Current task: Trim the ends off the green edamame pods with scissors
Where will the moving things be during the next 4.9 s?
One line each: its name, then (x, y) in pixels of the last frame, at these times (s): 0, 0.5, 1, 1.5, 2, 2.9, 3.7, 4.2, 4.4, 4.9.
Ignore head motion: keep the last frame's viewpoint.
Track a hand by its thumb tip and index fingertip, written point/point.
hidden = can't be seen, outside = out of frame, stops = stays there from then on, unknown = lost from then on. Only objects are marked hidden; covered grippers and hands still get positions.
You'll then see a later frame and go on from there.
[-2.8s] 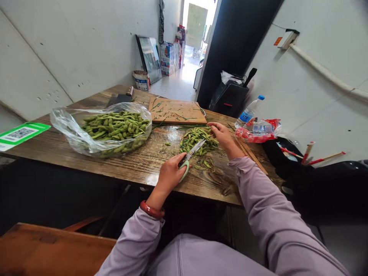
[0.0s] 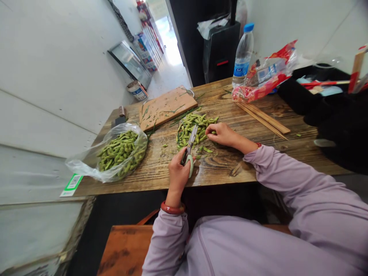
green edamame pod: (212, 133) (213, 129) (213, 127) (208, 132) (208, 133) (207, 138) (207, 140) (207, 141) (205, 141) (209, 133)
left hand: (193, 157)/(188, 148) (194, 159)/(190, 148) (193, 159)/(189, 148) (194, 159)/(189, 148) (196, 159)/(190, 146) (198, 161)/(191, 146) (196, 160)/(192, 151) (197, 160)/(194, 151) (193, 157)/(188, 148) (195, 158)/(189, 147)
right hand: (209, 135)/(205, 136) (207, 135)/(207, 134) (205, 131)/(207, 129) (201, 133)/(202, 135) (200, 136)/(200, 135) (199, 142)/(198, 145) (198, 143)/(197, 147) (199, 144)/(199, 148) (200, 142)/(199, 145) (201, 134)/(202, 133)

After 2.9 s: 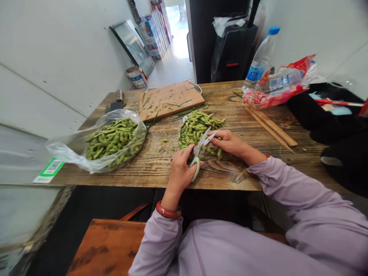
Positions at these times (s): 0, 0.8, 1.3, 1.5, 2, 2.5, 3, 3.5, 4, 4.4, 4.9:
green edamame pod: (215, 138) (214, 141) (213, 142) (211, 141) (218, 133) (218, 135) (218, 135) (216, 138) (221, 128) (225, 135) (233, 131)
right hand: (206, 141)/(204, 144) (205, 143)/(202, 147) (205, 144)/(203, 147) (206, 142)/(204, 144) (210, 134)/(210, 133) (207, 137)/(205, 138) (207, 138)/(205, 139) (206, 141)/(206, 144) (217, 121)/(218, 126) (216, 132)/(217, 135) (225, 115)/(219, 123)

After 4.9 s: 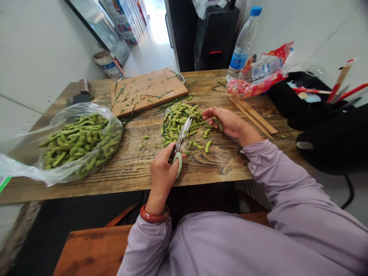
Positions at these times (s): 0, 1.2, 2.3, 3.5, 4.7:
scissors with pale green handles: (178, 145) (180, 145) (185, 149) (180, 145) (184, 148)
green edamame pod: hidden (208, 124) (198, 136) (205, 123) (202, 128)
left hand: (182, 154)/(177, 143) (183, 155)/(179, 144) (189, 157)/(185, 146) (183, 155)/(178, 143) (186, 156)/(183, 143)
right hand: (208, 107)/(203, 116) (208, 125)/(206, 127) (196, 138)/(197, 143) (207, 117)/(201, 124) (199, 130)/(197, 130)

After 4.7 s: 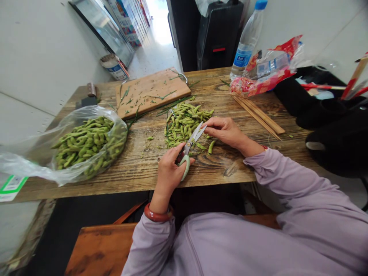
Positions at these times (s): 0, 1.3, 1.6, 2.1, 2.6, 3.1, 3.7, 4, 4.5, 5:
green edamame pod: (205, 129) (208, 130) (207, 131) (207, 131) (228, 132) hidden hidden hidden hidden hidden
green edamame pod: hidden hidden hidden hidden hidden hidden hidden (210, 134) (215, 122) (217, 119)
right hand: (202, 131)/(200, 131) (200, 134)/(198, 135) (199, 134)/(198, 136) (199, 133)/(198, 135) (216, 109)/(219, 113) (210, 126)/(208, 129) (211, 128)/(210, 128) (209, 132)/(209, 132) (210, 129)/(211, 127) (211, 119)/(210, 124)

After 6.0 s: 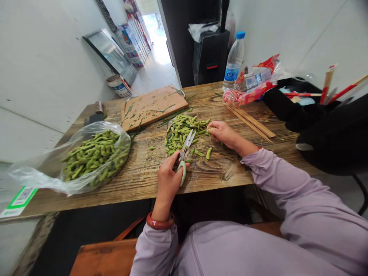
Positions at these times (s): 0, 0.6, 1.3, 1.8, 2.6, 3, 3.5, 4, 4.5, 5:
scissors with pale green handles: (183, 153) (183, 154) (187, 155) (188, 155) (188, 155) (188, 154) (188, 155) (185, 153) (181, 150) (173, 148)
left hand: (185, 162)/(181, 152) (186, 163)/(183, 152) (190, 165)/(186, 152) (190, 164)/(186, 153) (189, 163)/(186, 153) (191, 164)/(186, 151) (190, 164)/(187, 153) (188, 162)/(184, 151) (184, 161)/(178, 148) (181, 159)/(168, 146)

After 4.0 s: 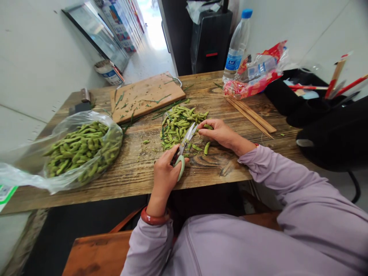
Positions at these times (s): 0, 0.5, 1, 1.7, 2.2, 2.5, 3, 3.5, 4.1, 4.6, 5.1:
scissors with pale green handles: (182, 148) (177, 145) (169, 143) (183, 148) (185, 148) (184, 148) (178, 146) stops
green edamame pod: (206, 126) (206, 126) (209, 123) (205, 128) (204, 131) (204, 131) (211, 128) (220, 138) hidden hidden hidden
curved green edamame pod: (206, 147) (206, 147) (206, 147) (206, 147) (206, 147) (206, 147) (206, 147) (206, 147) (206, 147) (200, 146) (226, 135)
left hand: (185, 157)/(181, 146) (180, 156)/(174, 143) (177, 154)/(164, 140) (186, 159)/(180, 143) (187, 159)/(182, 144) (186, 158)/(183, 145) (182, 156)/(177, 144) stops
right hand: (197, 133)/(197, 132) (197, 130)/(199, 129) (199, 131)/(203, 129) (195, 133)/(196, 133) (192, 136)/(192, 136) (192, 137)/(192, 137) (202, 125)/(202, 125) (204, 130)/(204, 132) (204, 139)/(204, 141) (201, 143)/(202, 145) (213, 115)/(215, 121)

